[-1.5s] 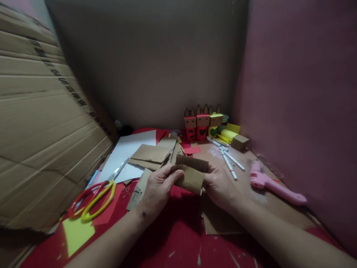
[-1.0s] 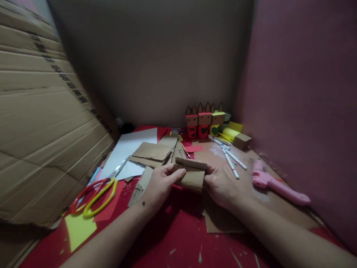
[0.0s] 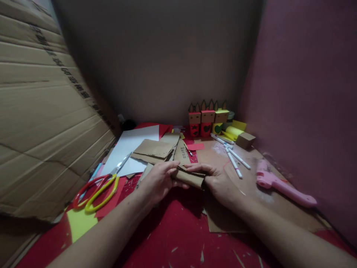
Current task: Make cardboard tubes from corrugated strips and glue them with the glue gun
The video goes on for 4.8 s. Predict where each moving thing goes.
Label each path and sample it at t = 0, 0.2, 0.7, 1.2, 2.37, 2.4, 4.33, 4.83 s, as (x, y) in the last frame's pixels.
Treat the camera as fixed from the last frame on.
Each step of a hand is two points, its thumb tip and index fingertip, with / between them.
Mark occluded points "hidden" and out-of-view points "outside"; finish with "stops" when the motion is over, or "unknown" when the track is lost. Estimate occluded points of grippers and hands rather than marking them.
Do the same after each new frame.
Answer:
rolled corrugated cardboard strip: (190, 177) (188, 179) (186, 163) (190, 160) (193, 161) (192, 161) (203, 157) (202, 157)
red and yellow scissors: (105, 184) (105, 184) (105, 184) (105, 184) (105, 184) (105, 184) hidden (172, 198)
left hand: (183, 165)/(185, 168) (184, 166)/(185, 163) (176, 157)/(174, 147) (181, 164)/(174, 147) (183, 172)/(188, 177) (183, 172)/(189, 178) unknown
right hand: (201, 182)/(188, 172) (196, 182)/(186, 173) (202, 164)/(201, 165) (197, 167)/(193, 166) (195, 173)/(193, 165) (195, 173)/(193, 164) (203, 167)/(198, 157) (203, 167)/(198, 160)

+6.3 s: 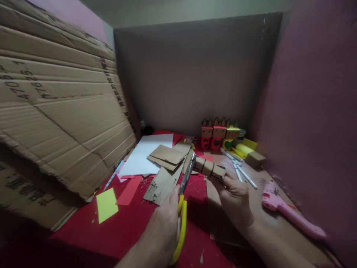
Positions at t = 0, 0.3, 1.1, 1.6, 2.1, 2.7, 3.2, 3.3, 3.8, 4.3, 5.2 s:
rolled corrugated cardboard strip: (210, 168) (209, 168) (208, 167) (203, 174) (198, 168) (199, 169) (201, 171) stops
red and yellow scissors: (181, 202) (183, 203) (125, 177) (122, 182) stops
left hand: (181, 208)/(180, 185) (187, 208)/(190, 198) (133, 181)/(131, 180) (195, 176)/(194, 167) (195, 168)/(193, 169) (195, 171)/(193, 174) (194, 170)/(194, 178) (193, 170)/(193, 178) (194, 172)/(196, 176) (193, 173)/(191, 177) (194, 171)/(196, 178)
right hand: (211, 176)/(204, 170) (211, 177)/(205, 170) (208, 176)/(206, 175) (206, 177)/(203, 179) (209, 174)/(207, 170) (208, 173)/(206, 171) (210, 172)/(211, 174) (210, 172)/(211, 174) (210, 172)/(211, 174) (207, 175)/(206, 175) (208, 176)/(207, 175)

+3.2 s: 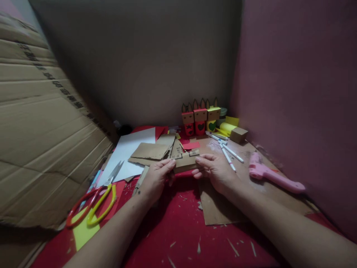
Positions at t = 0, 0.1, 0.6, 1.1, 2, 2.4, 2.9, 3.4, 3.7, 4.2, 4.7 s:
rolled corrugated cardboard strip: (185, 161) (185, 161) (185, 161) (185, 163) (186, 162) (187, 159) (184, 159) (179, 158) (176, 156) stops
pink glue gun: (266, 172) (266, 172) (266, 172) (266, 172) (266, 172) (266, 172) (266, 172) (265, 169) (264, 166) (281, 149) (204, 163)
left hand: (177, 161)/(179, 170) (177, 162)/(179, 170) (178, 164)/(181, 167) (177, 165)/(177, 170) (178, 163)/(182, 169) (181, 167)/(185, 163) (179, 164)/(183, 162) (177, 165)/(179, 160) (176, 162)/(179, 152) (177, 163)/(180, 155) (174, 160)/(179, 156)
right hand: (194, 159)/(196, 161) (194, 159)/(196, 161) (194, 159)/(197, 161) (192, 164)/(192, 163) (193, 164)/(192, 163) (199, 156)/(202, 156) (212, 141)/(210, 142) (275, 177)/(264, 160) (272, 174)/(267, 159) (271, 162)/(269, 158) (196, 172)/(189, 154)

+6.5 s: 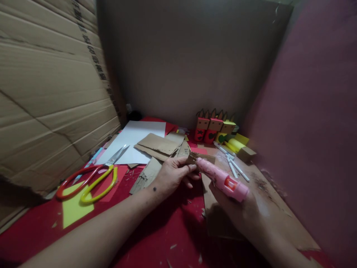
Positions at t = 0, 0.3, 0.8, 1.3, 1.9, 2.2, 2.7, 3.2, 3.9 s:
rolled corrugated cardboard strip: (200, 161) (200, 161) (200, 162) (199, 161) (197, 160) (196, 158) (195, 158) stops
pink glue gun: (224, 179) (226, 180) (224, 180) (230, 179) (235, 179) (237, 178) (235, 179) (239, 178) (246, 176)
left hand: (199, 167)/(201, 165) (199, 166)/(202, 163) (198, 167)/(202, 164) (197, 164)/(201, 162) (195, 162)/(199, 159) (195, 161)/(198, 158) (194, 161)/(197, 157) (193, 160)/(196, 156) (192, 159)/(195, 154)
right hand: (211, 186)/(204, 163) (213, 186)/(206, 163) (214, 187)/(206, 164) (218, 186)/(211, 164) (223, 184)/(216, 163) (226, 183)/(218, 162) (223, 185)/(218, 162) (226, 183)/(222, 160) (229, 181)/(225, 159)

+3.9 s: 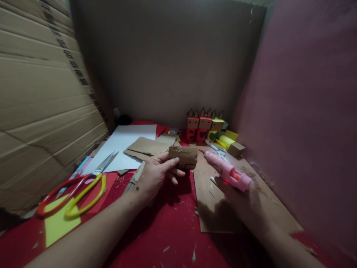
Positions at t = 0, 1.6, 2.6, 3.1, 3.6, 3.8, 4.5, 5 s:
rolled corrugated cardboard strip: (182, 157) (182, 158) (183, 158) (183, 158) (180, 154) (180, 151) (190, 162) (193, 171)
pink glue gun: (229, 171) (223, 173) (223, 174) (225, 173) (239, 168) (243, 167) (260, 185) (260, 185)
left hand: (181, 160)/(184, 155) (181, 160)/(184, 156) (181, 160)/(184, 156) (181, 160)/(184, 155) (178, 157)/(181, 153) (178, 156)/(180, 151) (188, 168)/(191, 163) (190, 173)/(192, 171)

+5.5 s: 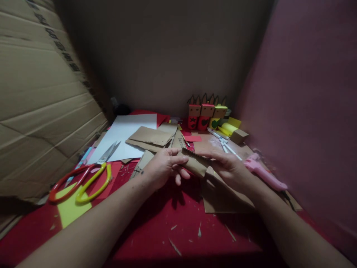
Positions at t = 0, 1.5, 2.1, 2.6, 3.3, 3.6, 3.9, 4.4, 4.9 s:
rolled corrugated cardboard strip: (194, 163) (195, 165) (191, 157) (195, 153) (194, 152) stops
left hand: (191, 159)/(192, 160) (191, 158)/(193, 162) (185, 150)/(187, 154) (190, 150)/(192, 154) (193, 153)/(194, 154) (195, 155)/(196, 153) (194, 153)/(195, 151) (195, 154)/(195, 150) (195, 155)/(193, 152)
right hand: (208, 166)/(197, 155) (216, 167)/(194, 161) (210, 155)/(208, 163) (204, 158)/(209, 164) (204, 158)/(204, 158) (207, 152)/(205, 151) (206, 153)/(206, 151) (206, 152)/(206, 150) (200, 157)/(198, 159)

